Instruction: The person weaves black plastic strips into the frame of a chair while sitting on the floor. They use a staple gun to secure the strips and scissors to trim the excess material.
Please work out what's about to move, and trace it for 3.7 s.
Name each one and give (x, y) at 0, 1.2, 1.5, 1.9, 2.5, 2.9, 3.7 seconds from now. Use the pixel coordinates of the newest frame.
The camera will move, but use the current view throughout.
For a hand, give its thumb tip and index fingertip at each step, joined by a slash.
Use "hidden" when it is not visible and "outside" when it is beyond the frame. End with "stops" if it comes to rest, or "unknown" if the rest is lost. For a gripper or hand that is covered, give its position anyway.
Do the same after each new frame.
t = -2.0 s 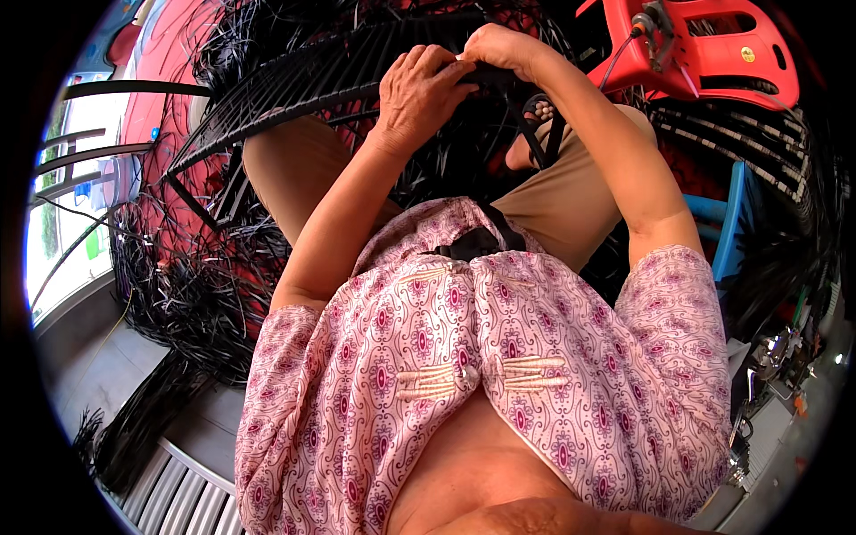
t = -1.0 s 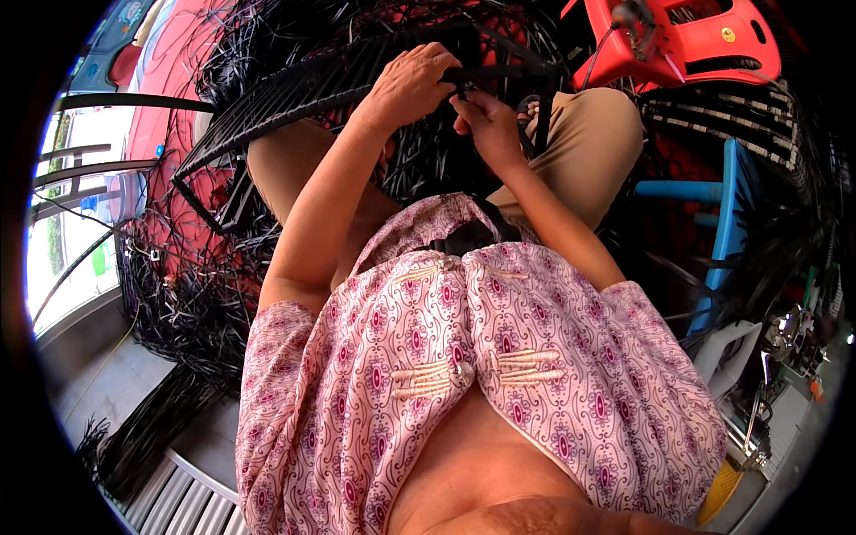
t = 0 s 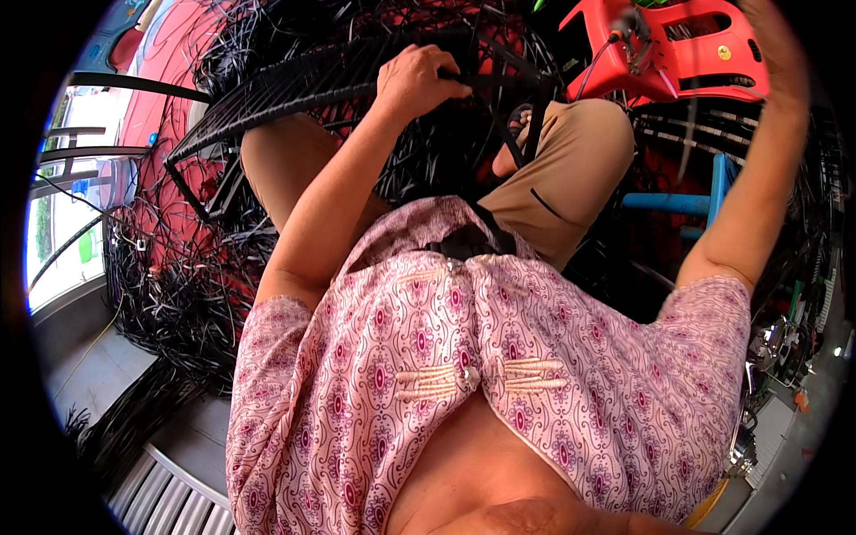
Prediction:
black metal chair frame with woven strips: (345, 78) (345, 75) (349, 77) (347, 80) (355, 78) (369, 97) (398, 86)
long black plastic strip: (689, 134) (482, 61) (474, 107) (475, 130) (617, 141) (612, 189) (512, 183)
left hand: (464, 92)/(451, 73) (470, 92)/(466, 70) (469, 91)/(462, 74) (460, 96)/(465, 74) (466, 101)/(454, 83) (452, 98)/(439, 79) (442, 94)/(430, 84)
right hand: outside (483, 37)/(486, 39) (465, 112)/(472, 104) (473, 119)/(466, 138) (763, 257)/(771, 242) (665, 297)/(671, 294) (738, 270)/(737, 272)

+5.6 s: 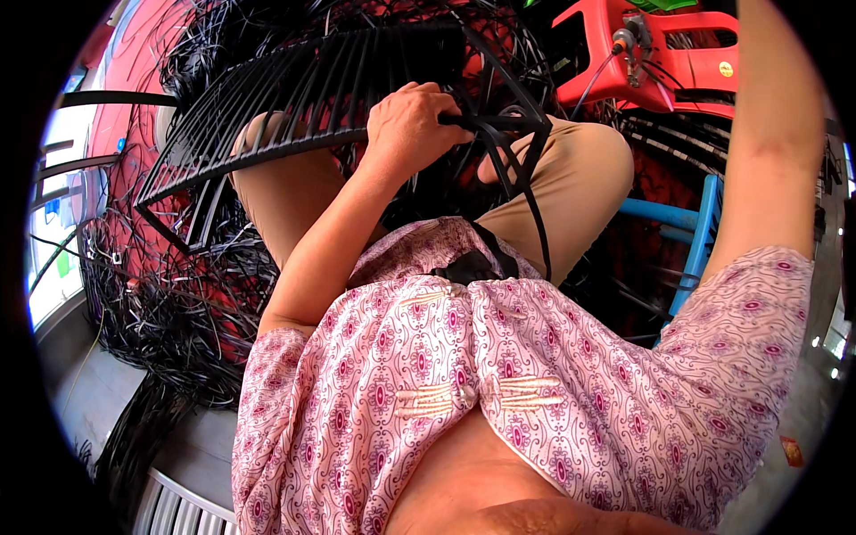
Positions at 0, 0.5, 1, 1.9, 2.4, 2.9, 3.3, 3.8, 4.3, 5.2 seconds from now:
black metal chair frame with woven strips: (341, 96) (327, 98) (323, 96) (352, 91) (366, 91) (401, 74) (422, 58) (378, 69) (309, 96) (360, 86)
grey pneumatic staple gun: (634, 43) (634, 43) (634, 43) (634, 43) (634, 43) (634, 43) (668, 40) (663, 63) (734, 89) (565, 93)
long black plastic strip: (532, 207) (528, 195) (532, 189) (519, 199) (513, 190) (495, 194) (496, 190) (498, 177) (515, 195) (503, 185)
black plastic strip: hidden hidden hidden (472, 90) (471, 101) (463, 115) (474, 106) (472, 104) (466, 96) (462, 87)
left hand: (463, 134)/(451, 115) (467, 135)/(460, 113) (471, 137)/(459, 118) (456, 145)/(445, 117) (466, 149)/(475, 127) (459, 148)/(475, 132) (460, 149)/(476, 134) (461, 156)/(480, 133) (464, 145)/(477, 129) (457, 131)/(467, 116)

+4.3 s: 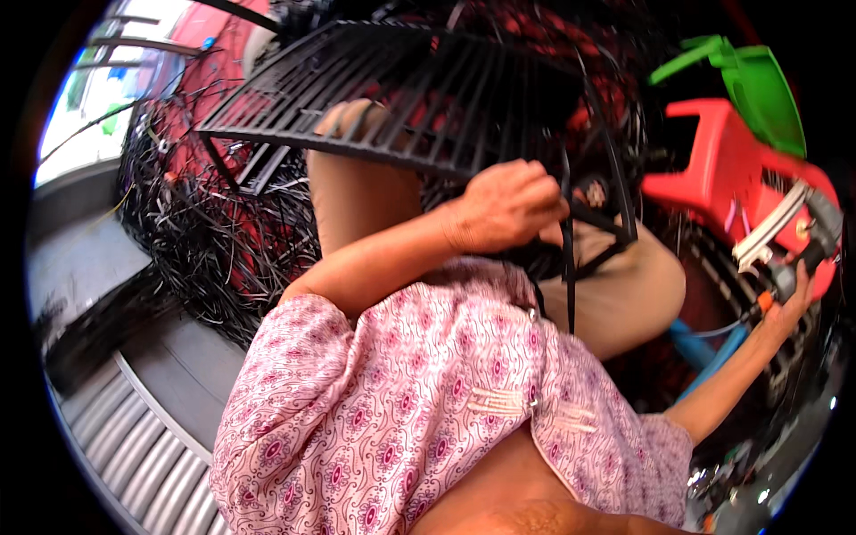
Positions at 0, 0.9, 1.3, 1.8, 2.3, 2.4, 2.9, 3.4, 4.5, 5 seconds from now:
black metal chair frame with woven strips: (421, 107) (474, 120) (469, 122) (472, 122) (498, 120) (498, 122) (497, 109) (451, 49) (455, 77) (465, 115)
grey pneumatic staple gun: (792, 241) (647, 187) (645, 183) (643, 182) (721, 193) (733, 189) (727, 172) (734, 175) stops
long black plastic strip: (570, 281) (564, 270) (563, 270) (563, 268) (556, 266) (555, 264) (568, 257) (590, 135) (700, 265) hidden
black plastic strip: (566, 174) (565, 161) (563, 161) (562, 163) (569, 155) (563, 160) (562, 152) hidden hidden hidden
left hand: (545, 217)/(562, 209) (544, 200)/(559, 193) (545, 198)/(555, 198) (544, 201)/(551, 198) (536, 195)/(571, 182) (532, 196)/(569, 185) (546, 184)/(575, 168) (604, 72)/(604, 53) (576, 137)/(588, 94) (555, 197)/(575, 141)
right hand: (800, 255)/(803, 245) (677, 243)/(662, 192) (682, 236)/(673, 179) (684, 214)/(677, 172) (732, 211)/(731, 185) (734, 203)/(737, 183) (733, 164)/(747, 159) (570, 115)/(604, 87) (734, 161)/(726, 133) unknown

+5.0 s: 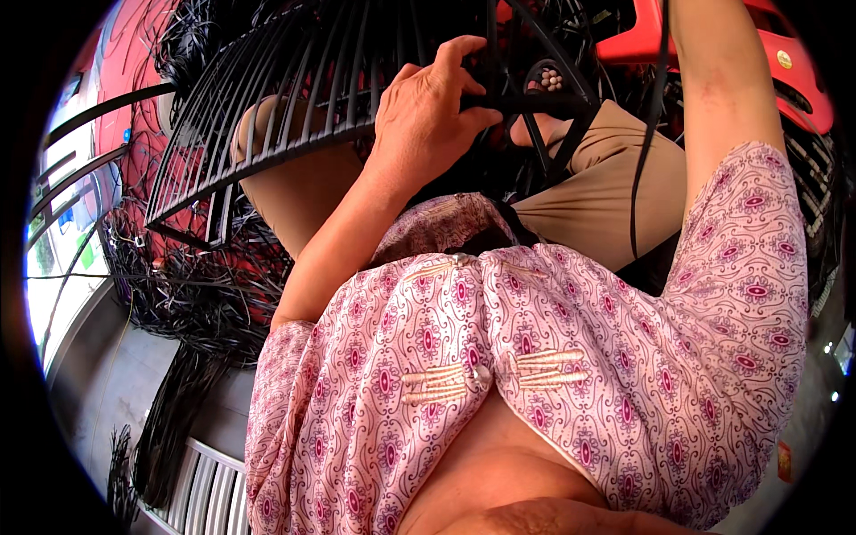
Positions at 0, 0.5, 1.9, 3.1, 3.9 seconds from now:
black metal chair frame with woven strips: (341, 80) (352, 93) (311, 21) (229, 80) (271, 33)
left hand: (491, 117)/(483, 43) (499, 135)/(492, 55) unknown

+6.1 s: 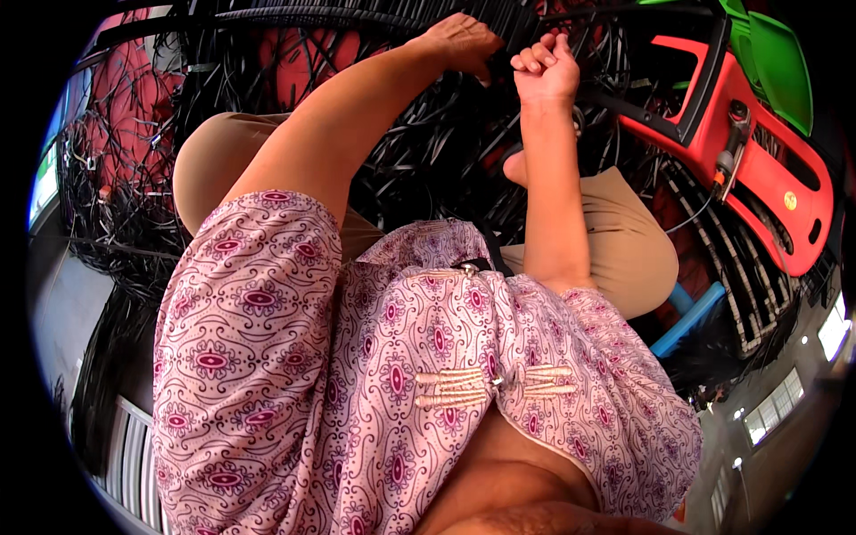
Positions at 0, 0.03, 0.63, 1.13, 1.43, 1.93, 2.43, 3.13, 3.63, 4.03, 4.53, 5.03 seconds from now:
black metal chair frame with woven strips: (388, 16) (385, 15) (408, 25) (392, 9) (393, 3) (392, 5) (387, 5) (386, 7) outside outside outside outside
long black plastic strip: (546, 43) (546, 44) (551, 35) (521, 33) (517, 34) (539, 39) (532, 39) (521, 31) hidden hidden hidden hidden
left hand: (486, 80)/(485, 51) (487, 81)/(485, 52) (493, 65)/(479, 48) (496, 74)/(494, 45) (516, 70)/(524, 39) (512, 58)/(511, 38) (514, 58)/(507, 38) (520, 56)/(509, 39) (509, 54)/(514, 37) (512, 58)/(521, 45) (491, 48)/(489, 46) (486, 48)/(482, 45)
right hand: (566, 32)/(546, 38) (565, 33)/(546, 40) (575, 17)/(563, 27) (531, 1)/(524, 5) (506, 16)/(505, 19) (563, 1)/(559, 10) outside/(552, 3) outside (490, 14)/(492, 23) (503, 0)/(494, 8) (503, 121)/(499, 72) (557, 142)/(555, 114)

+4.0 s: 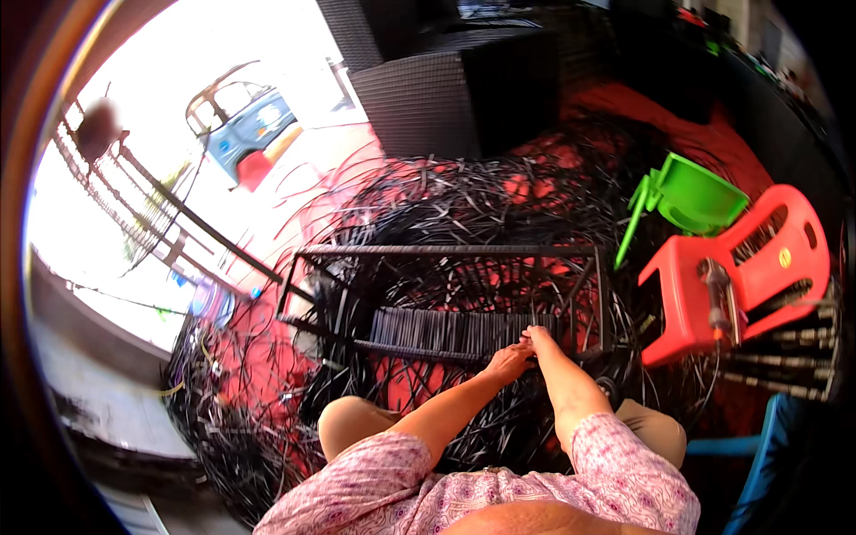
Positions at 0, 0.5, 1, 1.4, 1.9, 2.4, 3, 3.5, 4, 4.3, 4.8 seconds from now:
black metal chair frame with woven strips: (448, 305) (432, 315) (428, 308) (432, 302) (432, 304) (430, 309) (449, 324) (451, 329) (450, 338) stops
long black plastic strip: hidden hidden hidden hidden hidden hidden (537, 386) (528, 370) (528, 375) (529, 372) (548, 368)
left hand: (527, 367)/(530, 355) (516, 365)/(516, 364) (513, 367)/(512, 365) (510, 370)/(508, 368) (514, 368)/(513, 365) (516, 371)/(516, 367) (524, 363)/(524, 355) (524, 364)/(523, 358) (522, 367)/(522, 356) (521, 371)/(522, 357) (528, 369)/(524, 359)
right hand: (521, 326)/(518, 334) (497, 402)/(493, 379) (533, 403)/(531, 389) (517, 405)/(520, 392) (505, 388)/(503, 383) (516, 396)/(518, 392) (530, 393)/(539, 379) (520, 371)/(524, 364) (522, 372)/(523, 380) (524, 365)/(527, 372) (535, 366)/(539, 356)

